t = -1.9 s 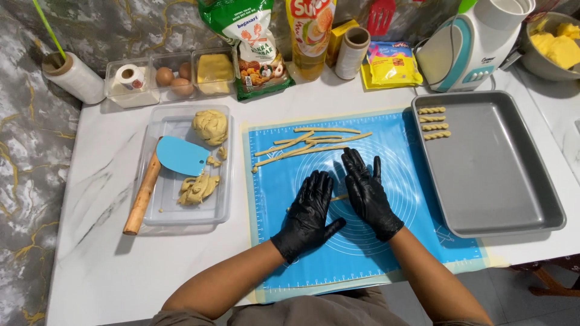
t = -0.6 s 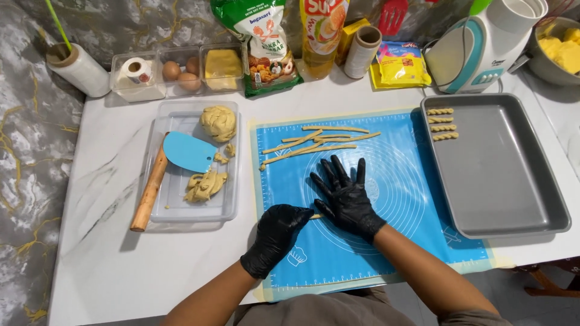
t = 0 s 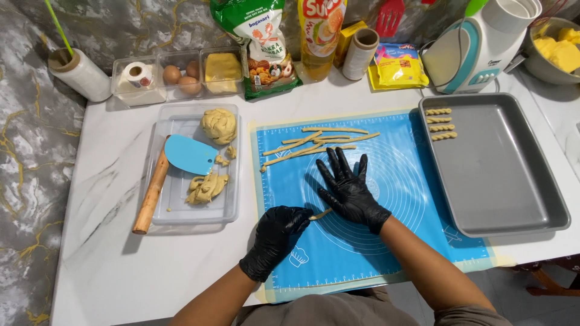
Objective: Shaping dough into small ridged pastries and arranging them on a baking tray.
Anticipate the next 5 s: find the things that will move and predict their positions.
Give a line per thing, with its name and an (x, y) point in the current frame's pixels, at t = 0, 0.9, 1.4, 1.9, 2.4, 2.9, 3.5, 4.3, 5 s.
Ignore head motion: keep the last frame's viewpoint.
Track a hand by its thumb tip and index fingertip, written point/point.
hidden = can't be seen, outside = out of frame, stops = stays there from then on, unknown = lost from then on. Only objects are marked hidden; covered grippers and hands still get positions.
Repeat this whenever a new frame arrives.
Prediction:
thin rolled dough strand: (323, 213) (322, 217) (335, 209) (331, 209) (330, 213) (327, 218) stops
left hand: (309, 220)/(309, 214) (304, 213)/(301, 210) (257, 192)/(262, 188) (259, 197)/(267, 188) (253, 193)/(258, 185) (248, 191)/(252, 186) (253, 193)/(255, 189) (254, 197)/(268, 187) (279, 205)/(298, 195)
right hand: (319, 191)/(315, 162) (327, 190)/(323, 162) (277, 203)/(271, 173) (274, 209)/(267, 180) (274, 215)/(267, 185) (261, 233)/(252, 201) (259, 246)/(251, 213) (302, 197)/(294, 169) (317, 197)/(309, 170)

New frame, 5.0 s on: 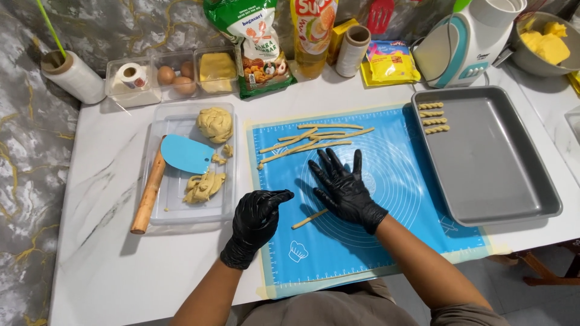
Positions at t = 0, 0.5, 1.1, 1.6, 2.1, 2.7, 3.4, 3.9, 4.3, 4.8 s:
thin rolled dough strand: (326, 211) (327, 209) (329, 208) (334, 205) (339, 195) (340, 193) (339, 197) (343, 203) (343, 198) (347, 200)
left hand: (278, 199)/(296, 189) (279, 198)/(298, 190) (297, 211)/(304, 201) (308, 221)/(309, 213) (323, 226)/(327, 209) (335, 277)/(333, 226) (335, 277)/(341, 238) (331, 232)/(337, 203) (333, 176)/(345, 157) (324, 181)/(338, 166)
right hand: (315, 191)/(306, 165) (316, 189)/(307, 164) (347, 171)/(343, 146) (361, 192)/(355, 188) (352, 166)/(348, 156) (337, 162)/(341, 131) (326, 159)/(326, 130) (340, 165)/(338, 138) (341, 255)/(322, 238) (366, 253)/(352, 236)

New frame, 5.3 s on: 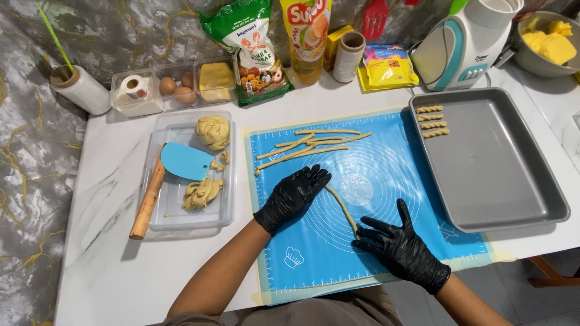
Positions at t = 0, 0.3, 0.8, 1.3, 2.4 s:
thin rolled dough strand: (344, 208) (345, 207) (344, 204) (342, 204) (309, 186)
left hand: (311, 186)/(329, 175) (317, 186)/(329, 174) (327, 175)/(326, 178) (328, 184)/(329, 181) (302, 180)/(306, 164)
right hand: (371, 248)/(352, 242) (372, 240)/(360, 234) (366, 241)/(377, 204) (359, 217)/(356, 208) (313, 178)/(301, 183)

